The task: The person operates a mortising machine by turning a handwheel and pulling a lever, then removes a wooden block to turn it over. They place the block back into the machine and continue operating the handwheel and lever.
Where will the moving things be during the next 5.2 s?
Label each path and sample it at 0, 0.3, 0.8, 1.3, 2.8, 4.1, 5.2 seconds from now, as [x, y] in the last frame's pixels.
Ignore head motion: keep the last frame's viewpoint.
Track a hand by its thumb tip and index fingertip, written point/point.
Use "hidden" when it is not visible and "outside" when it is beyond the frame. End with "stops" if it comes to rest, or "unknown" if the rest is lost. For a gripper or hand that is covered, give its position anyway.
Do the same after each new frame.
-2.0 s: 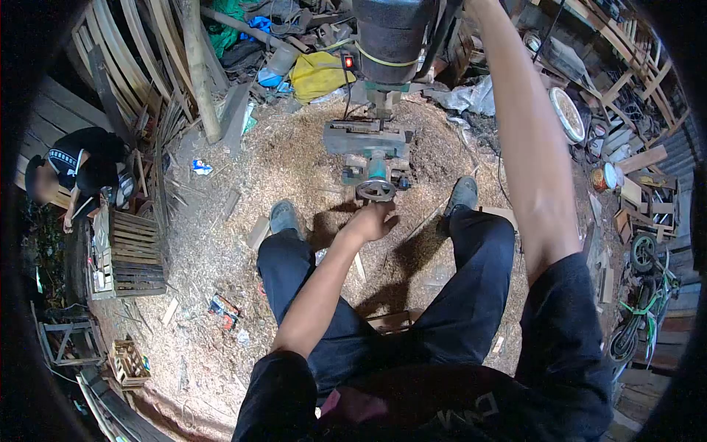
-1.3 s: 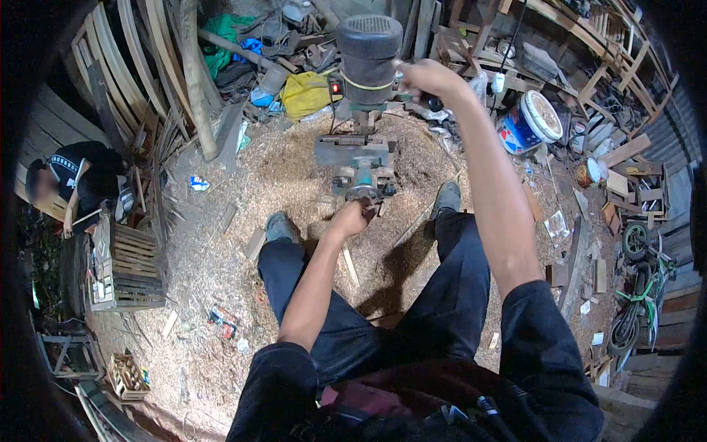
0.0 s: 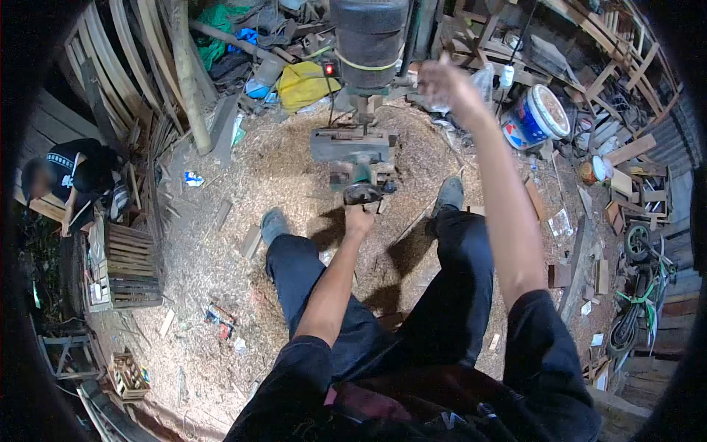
long green feed lever with black grip: [413, 31] [413, 31] [413, 31] [413, 16] [425, 107] [401, 106] [398, 154]
left hand: [371, 210]/[365, 210] [373, 216]/[362, 212] [351, 208]/[344, 206] [358, 156]/[356, 143] [346, 165]/[345, 154] [364, 189]/[360, 182] [362, 187]/[363, 183]
right hand: [443, 58]/[423, 70] [417, 105]/[410, 116] [418, 111]/[416, 116] outside [438, 101]/[427, 111] [420, 137]/[433, 138] [393, 195]/[402, 188]

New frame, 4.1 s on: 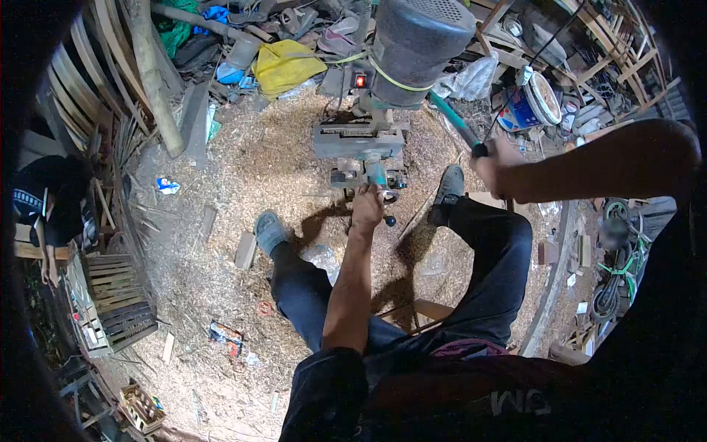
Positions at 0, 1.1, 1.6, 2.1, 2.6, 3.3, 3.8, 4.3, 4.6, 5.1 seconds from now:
long green feed lever with black grip: [461, 127] [419, 156] [467, 136] [535, 64] [542, 84] [542, 84] [542, 84] outside [515, 37] [594, 162]
left hand: [381, 194]/[375, 186] [380, 193]/[379, 187] [380, 203]/[373, 184] [384, 211]/[373, 185] [372, 201]/[372, 186] [369, 206]/[373, 185] [417, 101]/[403, 69] [477, 28]/outside [477, 49]/outside [474, 122]/[463, 81]
right hand: [474, 161]/[483, 159] [412, 200]/[421, 191] [469, 173]/[465, 171] [519, 26]/[496, 16] [380, 217]/[389, 215] [396, 223]/[398, 218] [471, 63]/[468, 58] outside outside [543, 59]/[520, 81]

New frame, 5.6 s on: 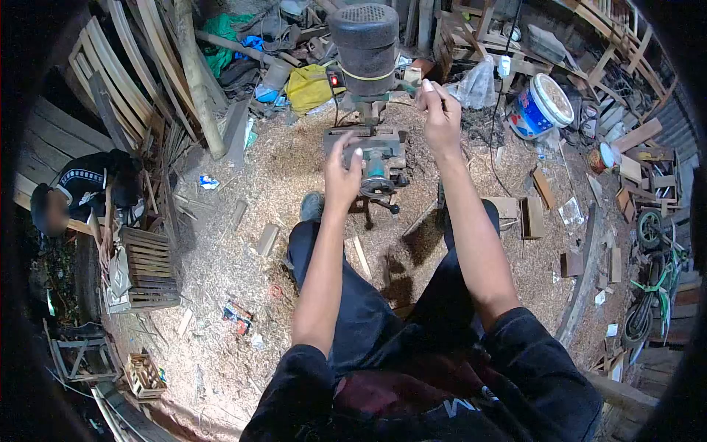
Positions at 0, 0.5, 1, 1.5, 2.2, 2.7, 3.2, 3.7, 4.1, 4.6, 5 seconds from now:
long green feed lever with black grip: [418, 93] [410, 100] [400, 121] [394, 101] [386, 76] [386, 76] [386, 76] [386, 76] [391, 27] [400, 24] [413, 42]
left hand: [358, 152]/[352, 134] [355, 160]/[351, 144] [360, 156]/[358, 142] [368, 173]/[362, 164] [370, 203]/[366, 179] [372, 203]/[367, 179] [373, 201]/[368, 178] [351, 57]/[336, 33] [375, 25]/[367, 4] [376, 32]/[365, 4] [378, 59]/[363, 24]
right hand: [427, 86]/[422, 105] [427, 99]/[423, 114] [430, 92]/[420, 100] [415, 61]/[423, 51] [397, 211]/[400, 209] [397, 212]/[401, 211] [402, 211]/[409, 211] [421, 39]/[421, 47] outside outside outside/[413, 6]

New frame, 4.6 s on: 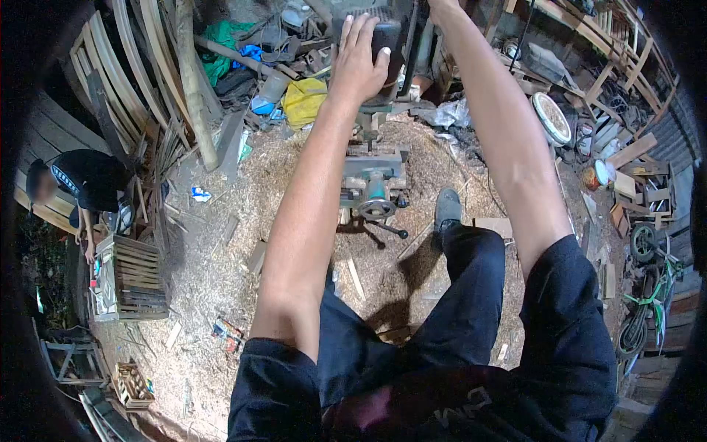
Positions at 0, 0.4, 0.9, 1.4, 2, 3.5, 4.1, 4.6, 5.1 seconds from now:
long green feed lever with black grip: [414, 42] [429, 64] [441, 95] [419, 115] [415, 116] [411, 66] [411, 66] [414, 58] [424, 74]
left hand: [385, 49]/[375, 18] [385, 78]/[372, 39] [371, 139]/[365, 120] [357, 182]/[353, 169] [363, 183]/[364, 170] [378, 221]/[362, 197] [374, 190]/[373, 188] [361, 144]/[363, 134] [347, 142]/[350, 134]
right hand: outside outside/[424, 23] [423, 46]/[422, 80] [420, 115]/[414, 112] [411, 118]/[414, 117] [393, 234]/[401, 235] [407, 169]/[413, 171] outside [453, 29]/[430, 45]

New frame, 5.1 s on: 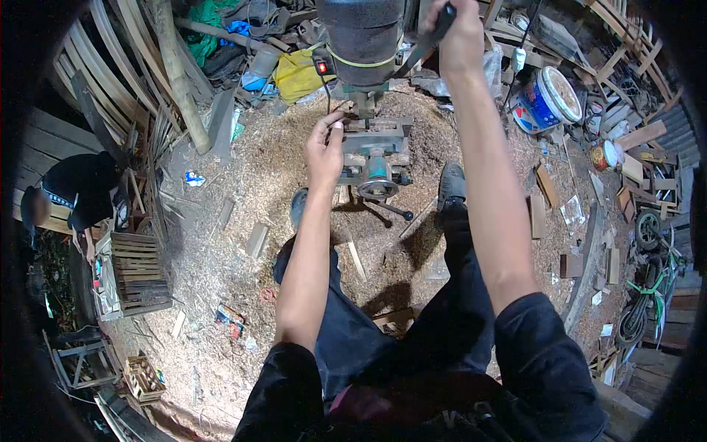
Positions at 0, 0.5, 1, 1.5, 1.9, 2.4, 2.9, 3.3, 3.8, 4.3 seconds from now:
long green feed lever with black grip: [426, 42] [434, 98] [428, 96] [427, 81] [408, 44] stops
left hand: [339, 122]/[341, 112] [345, 134]/[347, 126] [380, 185]/[375, 170] [378, 187]/[371, 178] [373, 176]/[369, 175] [370, 170]/[368, 176] [359, 175]/[362, 178] [368, 164]/[369, 173] [351, 173]/[360, 181] [367, 169]/[368, 178]
right hand: outside/[435, 8] [457, 94]/[438, 105] [446, 104]/[439, 117] [453, 68]/[433, 80] [455, 56]/[432, 56] [395, 174]/[387, 182] [380, 172]/[387, 184] [402, 181]/[384, 184] [391, 171]/[386, 183] [402, 185]/[388, 183]

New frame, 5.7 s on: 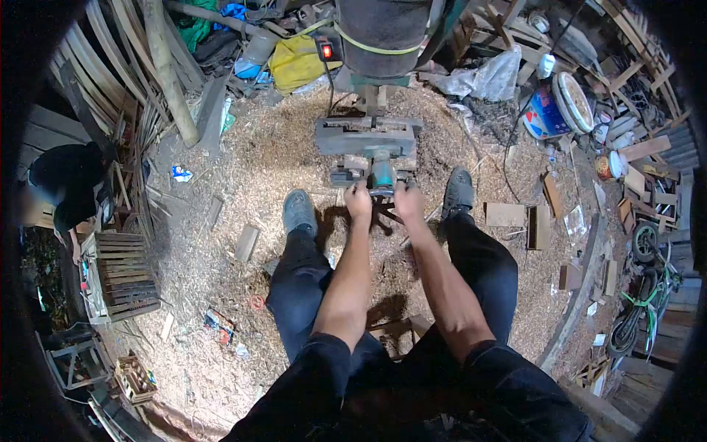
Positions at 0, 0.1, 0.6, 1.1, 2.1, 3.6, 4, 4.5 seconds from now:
round metal handwheel: [382, 192] [383, 200] [383, 200] [383, 200] [385, 199] [391, 210] stops
long green feed lever with black grip: [443, 30] [443, 30] [461, 12] [470, 114] [433, 15] [433, 15] outside [443, 9]
left hand: [362, 181]/[366, 191] [362, 177]/[365, 185] [350, 183]/[350, 192] [358, 197]/[356, 200] [382, 206]/[375, 185] [373, 143]/[368, 124] outside [417, 24]/outside
right hand: [403, 179]/[407, 181] [417, 147]/[424, 149] unknown

